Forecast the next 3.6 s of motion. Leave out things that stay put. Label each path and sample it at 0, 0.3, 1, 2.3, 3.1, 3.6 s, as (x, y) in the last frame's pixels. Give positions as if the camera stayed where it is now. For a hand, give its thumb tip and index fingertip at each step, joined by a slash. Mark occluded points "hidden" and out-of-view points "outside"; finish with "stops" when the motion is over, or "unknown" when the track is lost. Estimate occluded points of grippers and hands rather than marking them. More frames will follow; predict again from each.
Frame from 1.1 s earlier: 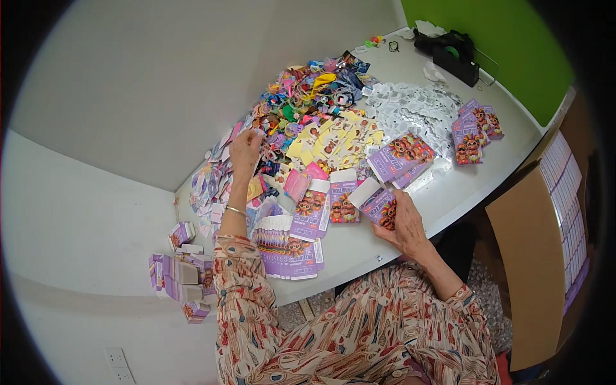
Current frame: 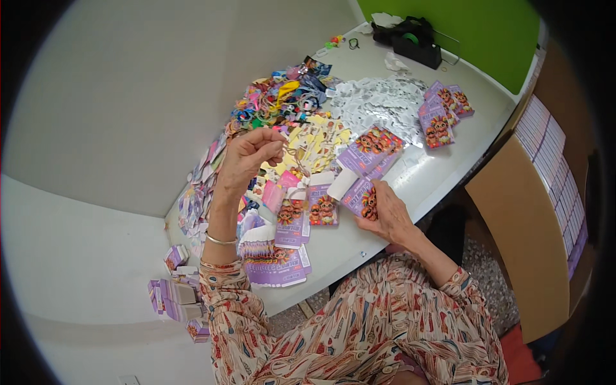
purple cartoon-printed box: (360, 198) (362, 198) (368, 198) (379, 200) (380, 206) (379, 211)
thin hair tie with small charm: (297, 158) (344, 177) (349, 195) hidden hidden hidden
left hand: (278, 144)/(283, 141) (329, 164)/(334, 161) (350, 192)/(351, 183) (367, 204)/(362, 187) (369, 205)/(367, 193) (370, 204)/(370, 193)
right hand: (360, 218)/(372, 180) (360, 217)/(374, 179) (363, 214)/(378, 177) (372, 216)/(389, 176) (371, 222)/(386, 174) (372, 225)/(383, 185)

